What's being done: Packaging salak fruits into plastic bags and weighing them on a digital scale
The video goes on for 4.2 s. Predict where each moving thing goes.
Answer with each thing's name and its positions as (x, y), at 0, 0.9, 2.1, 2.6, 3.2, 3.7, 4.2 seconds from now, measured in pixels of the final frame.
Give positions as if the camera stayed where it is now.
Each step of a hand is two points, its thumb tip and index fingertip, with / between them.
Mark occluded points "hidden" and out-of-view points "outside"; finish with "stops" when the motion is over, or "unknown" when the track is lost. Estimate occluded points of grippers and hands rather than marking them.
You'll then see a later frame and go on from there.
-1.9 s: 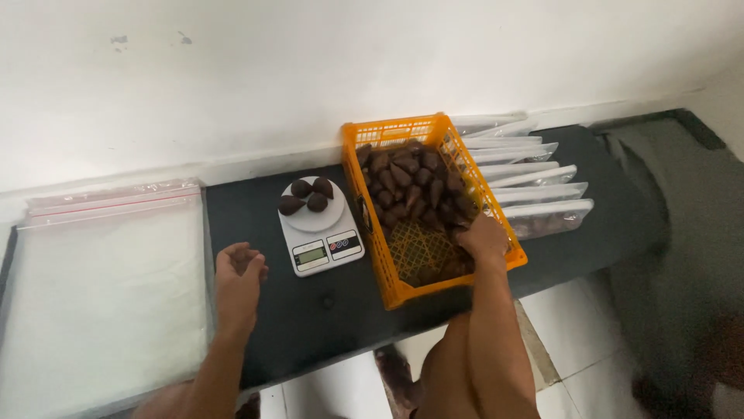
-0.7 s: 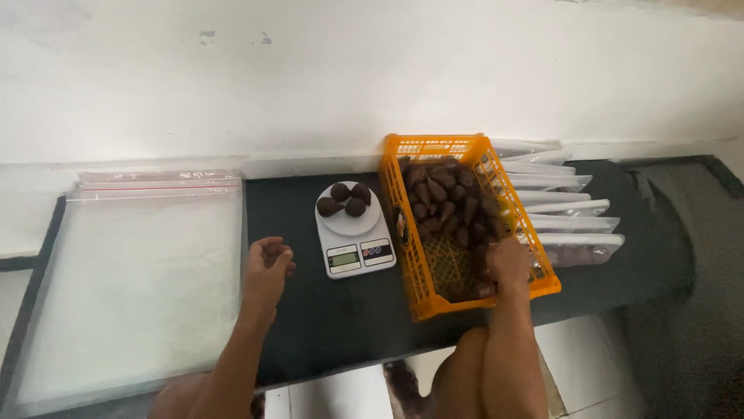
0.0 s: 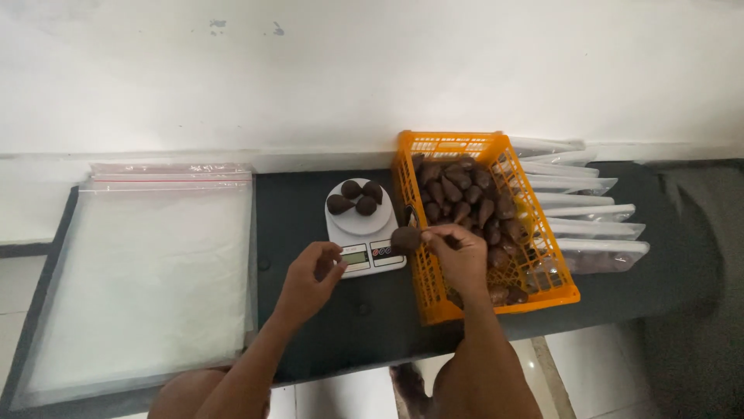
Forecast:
dark brown salak fruit: (406, 240) (360, 244) (357, 220) stops
clear plastic zip bag: (149, 279) (149, 279) (149, 279) (143, 278) (144, 278) (269, 244) (350, 295)
left hand: (343, 266)/(341, 252) (354, 256)/(353, 237) (252, 263)/(232, 258) (237, 262)/(226, 264) (227, 254)/(226, 266) (305, 271)/(307, 251) (345, 280)/(339, 260)
right hand: (424, 233)/(426, 231) (430, 225)/(424, 230) (475, 212)/(468, 230) (456, 208)/(448, 232) (447, 208)/(438, 228) (373, 238)/(368, 221) (392, 230)/(389, 231)

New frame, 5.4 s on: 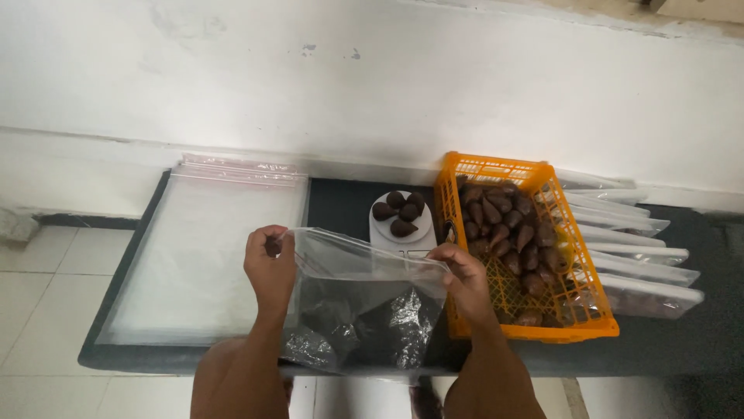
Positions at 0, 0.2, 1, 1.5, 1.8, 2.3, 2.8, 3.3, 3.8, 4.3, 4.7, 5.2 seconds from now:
clear plastic zip bag: (360, 303) (358, 302) (362, 275) (292, 140) (292, 204) (304, 230) (302, 235) (309, 242) (308, 251) (305, 253) (312, 253) (314, 248)
left hand: (287, 234)/(284, 236) (288, 236)/(287, 237) (281, 232)/(276, 227) (106, 117)/(90, 86) (192, 270)/(182, 256) (233, 281)/(229, 278) (233, 283)/(229, 275) (255, 280)/(260, 274) (242, 287)/(229, 303) (247, 282)/(257, 287) (243, 282)/(251, 291) (254, 290)/(253, 274)
right hand: (445, 276)/(439, 258) (422, 267)/(425, 259) (465, 240)/(472, 233) (460, 138)/(464, 146) (411, 235)/(413, 236) (380, 261)/(391, 258) (377, 259)/(382, 255) (383, 258)/(377, 253) (398, 258)/(393, 261) (386, 255)/(386, 253) (398, 253)/(395, 260) (395, 261)/(393, 252)

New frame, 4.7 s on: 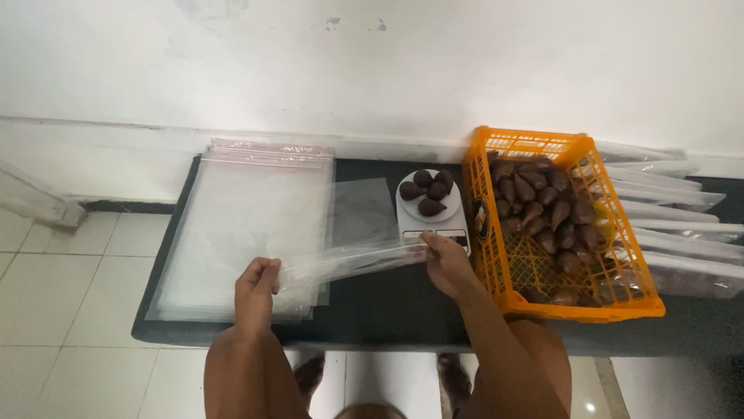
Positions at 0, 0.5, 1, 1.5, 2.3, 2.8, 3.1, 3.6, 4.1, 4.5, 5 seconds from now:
clear plastic zip bag: (338, 236) (340, 231) (326, 228) (339, 235) (343, 228) (345, 227) (349, 236) (352, 247) (351, 233) (345, 234) (356, 264)
left hand: (272, 265)/(279, 274) (283, 273)/(281, 258) (259, 268)/(249, 266) (282, 274)/(274, 262) (277, 267)/(269, 255) (280, 270)/(275, 251) (282, 268)/(276, 257) (281, 272)/(279, 275) (285, 272)/(277, 257) (276, 273)/(270, 259) (296, 288)/(286, 295)
right hand: (424, 235)/(422, 243) (421, 243)/(419, 235) (407, 242)/(411, 232) (422, 236)/(424, 230) (433, 243)/(437, 225) (433, 238)/(437, 222) (430, 237)/(436, 227) (438, 237)/(445, 248) (437, 243)/(434, 228) (429, 243)/(433, 226) (430, 257)/(426, 255)

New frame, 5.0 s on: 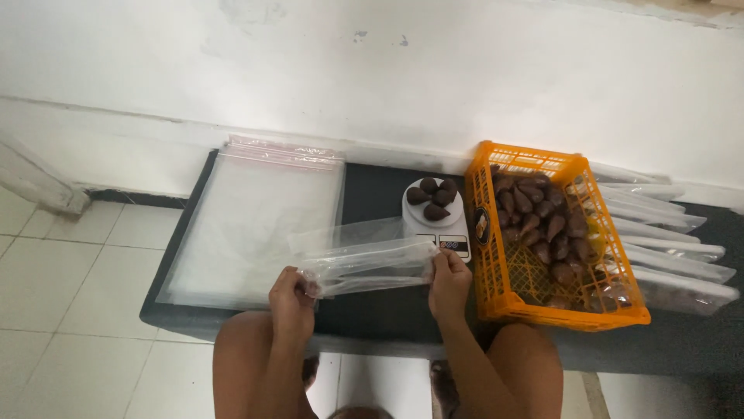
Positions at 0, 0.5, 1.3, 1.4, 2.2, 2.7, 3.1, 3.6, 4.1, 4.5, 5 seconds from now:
clear plastic zip bag: (364, 258) (368, 246) (377, 245) (377, 247) (378, 271) (384, 232) (384, 212) (382, 202) (387, 218) (387, 215) (391, 206)
left hand: (305, 278)/(296, 284) (304, 271)/(302, 268) (299, 272)/(296, 262) (303, 276)/(299, 264) (307, 277)/(303, 280) (306, 253)/(302, 239) (300, 227)/(286, 206) (310, 227)/(305, 216) (327, 221)/(331, 226) (325, 217)/(320, 215) (320, 224)/(317, 213)
right hand: (434, 256)/(430, 254) (444, 261)/(441, 247) (454, 258)/(459, 246) (456, 259)/(459, 248) (457, 263)/(450, 269) (476, 251)/(463, 234) (478, 219)/(475, 203) (451, 214)/(453, 202) (447, 209)/(444, 206) (460, 214)/(455, 210) (469, 221)/(465, 201)

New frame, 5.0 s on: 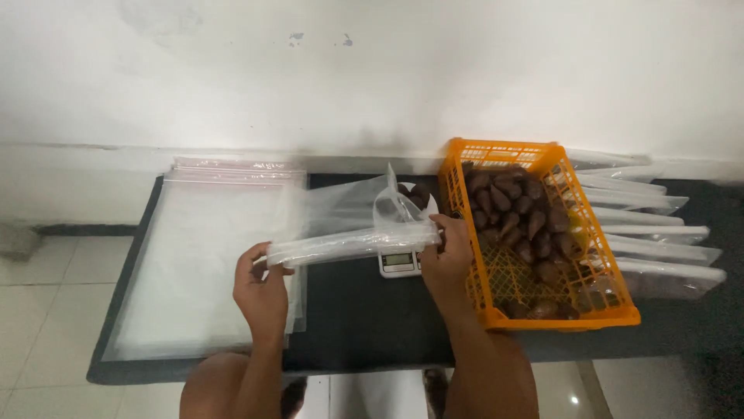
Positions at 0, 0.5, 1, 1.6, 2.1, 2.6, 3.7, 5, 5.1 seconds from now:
clear plastic zip bag: (352, 230) (356, 231) (362, 260) (355, 267) (360, 256) (356, 267) (366, 300) (366, 308) (367, 307)
left hand: (275, 258)/(270, 248) (277, 261)/(271, 243) (287, 277)/(287, 273) (274, 278)/(270, 284) (288, 268)/(275, 256) (379, 305)/(378, 284) (346, 328)/(342, 282) (344, 292)/(353, 282) (338, 289)/(346, 281)
right hand: (440, 238)/(432, 218) (442, 235)/(434, 227) (430, 244)/(435, 233) (436, 242)/(439, 249) (433, 253)/(427, 238) (419, 260)/(410, 243) (378, 333)/(369, 280) (406, 242)/(400, 216) (407, 241)/(401, 216)

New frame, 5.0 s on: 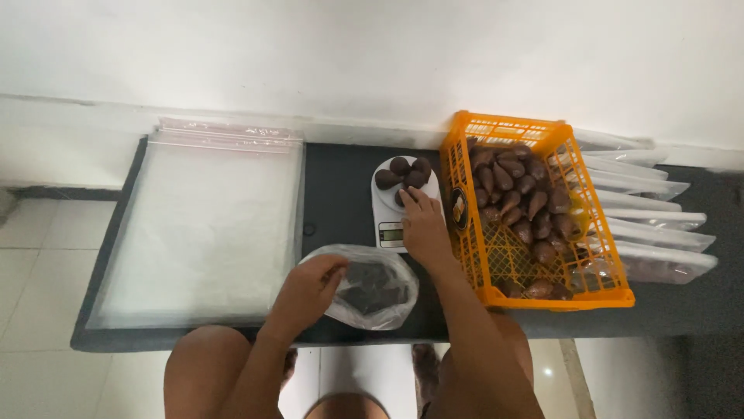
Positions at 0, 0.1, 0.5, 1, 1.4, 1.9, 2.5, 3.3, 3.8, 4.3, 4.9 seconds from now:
dark brown salak fruit: (406, 198) (406, 200) (409, 201) (351, 253) (338, 270) (332, 268) stops
dark brown salak fruit: (415, 179) (415, 179) (415, 179) (415, 179) (415, 179) (415, 179) (412, 178) (399, 217) (378, 254) (359, 274) (357, 270)
left hand: (340, 270)/(349, 261) (334, 268)/(343, 260) (315, 258)/(316, 250) (310, 270)/(297, 258) (310, 262)/(313, 252) (314, 258)/(307, 248) (311, 255)/(309, 245) (313, 256)/(309, 247) (315, 260)/(311, 249) (317, 260)/(315, 250) (323, 259)/(324, 250)
right hand: (404, 221)/(400, 194) (405, 220)/(400, 193) (413, 214)/(409, 194) (358, 265)/(350, 245) (344, 280)/(340, 265) (365, 251)/(356, 243) (408, 208)/(410, 174) (389, 210)/(391, 203) (373, 263)/(370, 242) (370, 284)/(364, 265) (376, 271)/(369, 262)

